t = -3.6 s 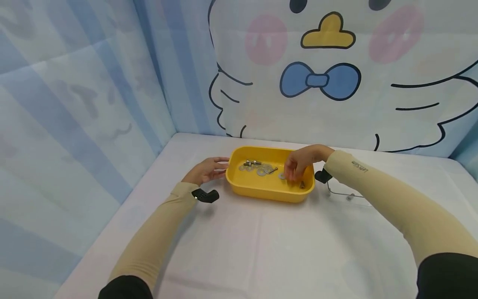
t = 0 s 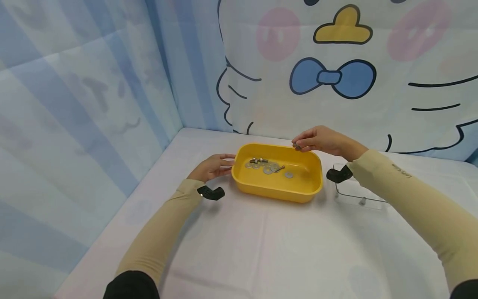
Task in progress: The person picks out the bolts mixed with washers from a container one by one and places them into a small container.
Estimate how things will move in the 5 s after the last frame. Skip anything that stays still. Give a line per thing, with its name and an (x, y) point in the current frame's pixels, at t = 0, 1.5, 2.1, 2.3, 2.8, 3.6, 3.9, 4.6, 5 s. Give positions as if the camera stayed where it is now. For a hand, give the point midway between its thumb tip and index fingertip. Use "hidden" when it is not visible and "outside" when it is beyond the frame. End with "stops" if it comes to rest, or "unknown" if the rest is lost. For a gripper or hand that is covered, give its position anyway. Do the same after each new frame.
short thick silver bolt: (297, 147) (334, 138) (366, 147) (373, 154) (381, 167) (365, 196) stops
right hand: (294, 144) (333, 133) (366, 144) (373, 150) (378, 162) (378, 164) (378, 160) (370, 155) (355, 144)

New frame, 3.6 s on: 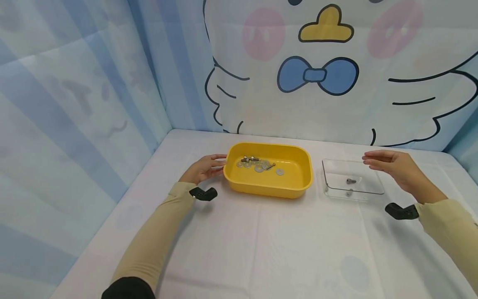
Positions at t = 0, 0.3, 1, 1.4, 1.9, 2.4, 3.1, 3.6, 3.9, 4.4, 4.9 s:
right hand: (363, 158) (364, 154) (355, 150) (341, 139) (317, 131) (291, 135) (269, 147) (270, 155) (269, 159) (269, 163) (271, 169)

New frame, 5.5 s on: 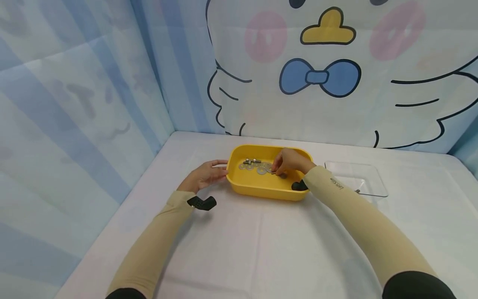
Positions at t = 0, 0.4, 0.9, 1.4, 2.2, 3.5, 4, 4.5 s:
long thin silver bolt: (273, 172) (274, 171) (274, 170) (275, 170) (273, 168) (274, 156) (278, 144) (295, 144)
right hand: (276, 173) (276, 172) (276, 171) (278, 171) (276, 167) (274, 153) (279, 145) (296, 146)

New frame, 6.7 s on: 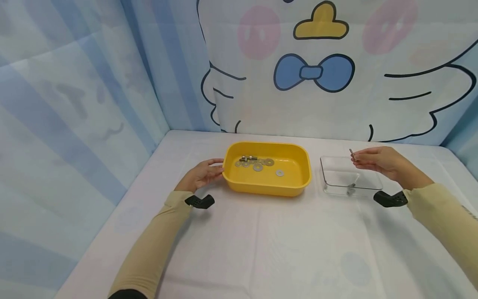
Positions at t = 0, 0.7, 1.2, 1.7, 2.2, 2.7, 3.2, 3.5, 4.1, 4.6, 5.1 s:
long thin silver bolt: (353, 154) (357, 163) (344, 179) stops
right hand: (351, 157) (354, 160) (351, 154) (350, 153) (327, 145) (307, 140) (280, 139) (268, 138) (256, 146) (253, 153) (253, 157)

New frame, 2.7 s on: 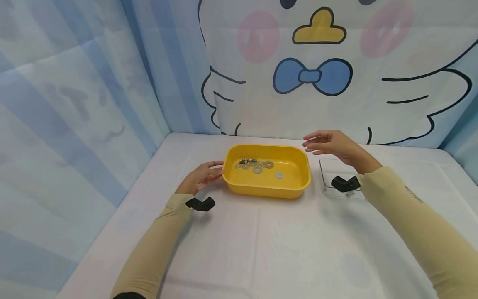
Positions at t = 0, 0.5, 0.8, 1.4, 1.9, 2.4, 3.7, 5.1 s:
right hand: (305, 143) (280, 141) (267, 140) (256, 148) (253, 155) (253, 159) (249, 167) (250, 167)

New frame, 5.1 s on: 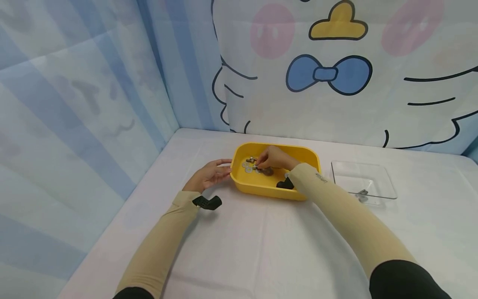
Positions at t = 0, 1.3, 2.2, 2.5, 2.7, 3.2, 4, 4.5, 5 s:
silver hex-head bolt: (256, 168) (255, 169) (254, 165) (253, 162) (252, 159) (252, 154) (252, 146) (262, 145) (287, 144)
right hand: (259, 166) (257, 169) (256, 165) (255, 164) (255, 162) (254, 155) (255, 147) (264, 148) (288, 148)

